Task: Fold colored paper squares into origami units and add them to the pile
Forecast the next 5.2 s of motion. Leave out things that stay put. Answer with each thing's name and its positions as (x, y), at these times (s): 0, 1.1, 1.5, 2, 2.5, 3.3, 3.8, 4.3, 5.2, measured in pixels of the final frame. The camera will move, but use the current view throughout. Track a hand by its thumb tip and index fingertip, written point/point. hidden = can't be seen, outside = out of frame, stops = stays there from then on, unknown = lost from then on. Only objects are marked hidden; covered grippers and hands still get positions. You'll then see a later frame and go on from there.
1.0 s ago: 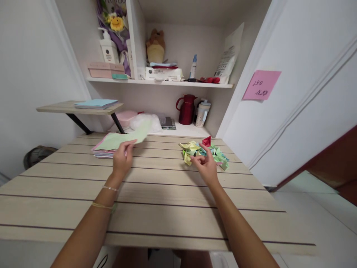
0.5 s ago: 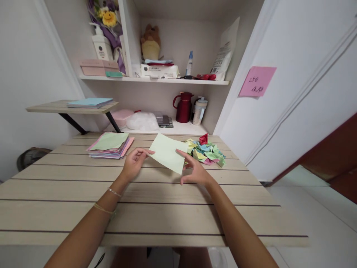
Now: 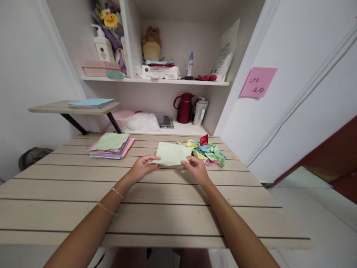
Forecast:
light green paper square: (171, 154) (171, 155) (169, 156) (169, 158) (169, 169) (165, 172) (162, 170) (169, 162) (170, 159)
left hand: (159, 167)/(159, 159) (163, 167)/(163, 161) (165, 167)/(165, 163) (165, 169)/(160, 156) (164, 168)/(162, 164) (164, 167)/(163, 168) (160, 162)/(160, 160) (163, 171)/(161, 152) (164, 166)/(160, 163)
right hand: (182, 163)/(183, 165) (184, 157)/(186, 162) (183, 158)/(185, 163) (178, 162)/(185, 154) (177, 165)/(181, 150) (173, 168)/(173, 168) (173, 168)/(169, 165) (178, 163)/(177, 167) (176, 164)/(176, 165)

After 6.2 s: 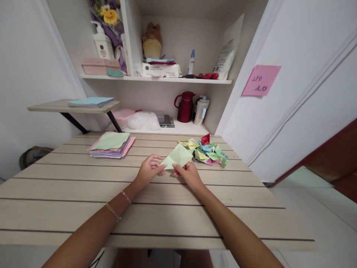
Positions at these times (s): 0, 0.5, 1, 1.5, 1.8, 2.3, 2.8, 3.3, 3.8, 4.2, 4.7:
light green paper square: (176, 157) (174, 156) (166, 169) (169, 166) (170, 167) (172, 176) (171, 177) (170, 175) (165, 172) (173, 172) (172, 173)
left hand: (166, 166)/(163, 161) (168, 170)/(168, 171) (163, 163)/(162, 156) (168, 174)/(169, 163) (167, 169)/(165, 154) (170, 177)/(164, 154) (171, 180)/(166, 154) (169, 170)/(170, 163) (164, 172)/(171, 163) (169, 170)/(172, 164) (167, 171)/(170, 163)
right hand: (174, 166)/(174, 169) (178, 163)/(176, 164) (172, 174)/(169, 166) (174, 169)/(175, 163) (175, 167)/(176, 165) (172, 169)/(173, 166) (170, 171)/(174, 166) (173, 168)/(173, 162) (166, 173)/(169, 157) (176, 170)/(171, 159) (175, 175)/(171, 165)

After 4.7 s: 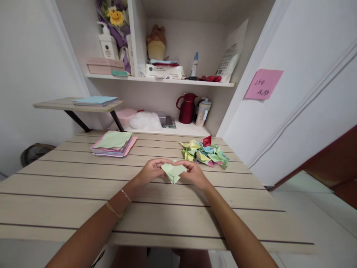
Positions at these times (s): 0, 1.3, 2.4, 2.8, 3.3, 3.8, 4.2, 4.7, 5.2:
light green paper square: (173, 173) (175, 176) (168, 171) (168, 173) (166, 173) (165, 174) (167, 174) (175, 173) (178, 166)
left hand: (169, 171)/(171, 163) (172, 175)/(173, 169) (166, 164)/(166, 158) (166, 164)/(164, 162) (166, 162)/(163, 163) (164, 161)/(161, 160) (166, 163)/(165, 163) (171, 170)/(170, 167) (170, 170)/(169, 166)
right hand: (177, 175)/(173, 165) (177, 168)/(180, 165) (175, 167)/(178, 163) (175, 168)/(176, 169) (173, 170)/(174, 171) (170, 180)/(168, 170) (171, 183)/(169, 167) (178, 165)/(179, 159) (184, 160)/(184, 157)

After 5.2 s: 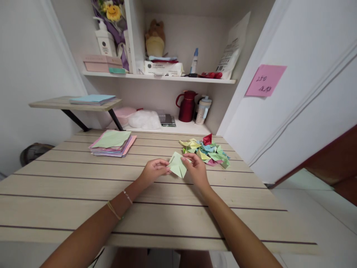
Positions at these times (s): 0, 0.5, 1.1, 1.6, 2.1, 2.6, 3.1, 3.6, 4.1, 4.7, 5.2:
light green paper square: (177, 165) (170, 162) (171, 162) (171, 171) (170, 171) (170, 166) (172, 162) (169, 159) (170, 160) (168, 164) (169, 163)
left hand: (170, 169)/(168, 166) (168, 165)/(168, 162) (167, 163)/(167, 164) (168, 166)/(167, 162) (168, 166)/(168, 164) (166, 164)/(164, 155) (169, 167)/(168, 164) (168, 167)/(167, 164) (166, 163)/(166, 164) (167, 164)/(166, 163) (167, 166)/(163, 165)
right hand: (183, 159)/(184, 156) (173, 171)/(175, 157) (175, 168)/(174, 166) (173, 172)/(174, 156) (170, 176)/(171, 166) (172, 171)/(175, 158) (178, 163)/(179, 164) (177, 165)/(176, 164) (177, 164)/(178, 164) (173, 170)/(174, 159) (172, 168)/(172, 160)

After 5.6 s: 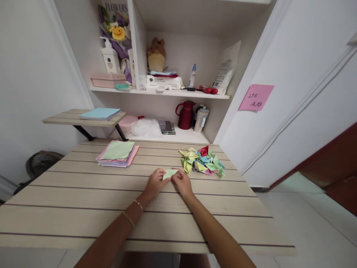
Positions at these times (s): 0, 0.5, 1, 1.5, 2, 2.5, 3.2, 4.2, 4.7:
left hand: (171, 179)/(166, 174) (172, 177)/(167, 173) (167, 173)/(167, 170) (167, 177)/(167, 171) (168, 178)/(170, 167) (167, 172)/(166, 168) (167, 173)/(165, 170) (168, 173)/(166, 165) (165, 170)/(163, 168)
right hand: (173, 176)/(172, 171) (172, 172)/(172, 169) (169, 174)/(169, 167) (165, 176)/(166, 167) (171, 173)/(169, 166) (170, 175)/(169, 166) (172, 171)/(169, 168) (173, 169)/(173, 165) (170, 173)/(170, 167)

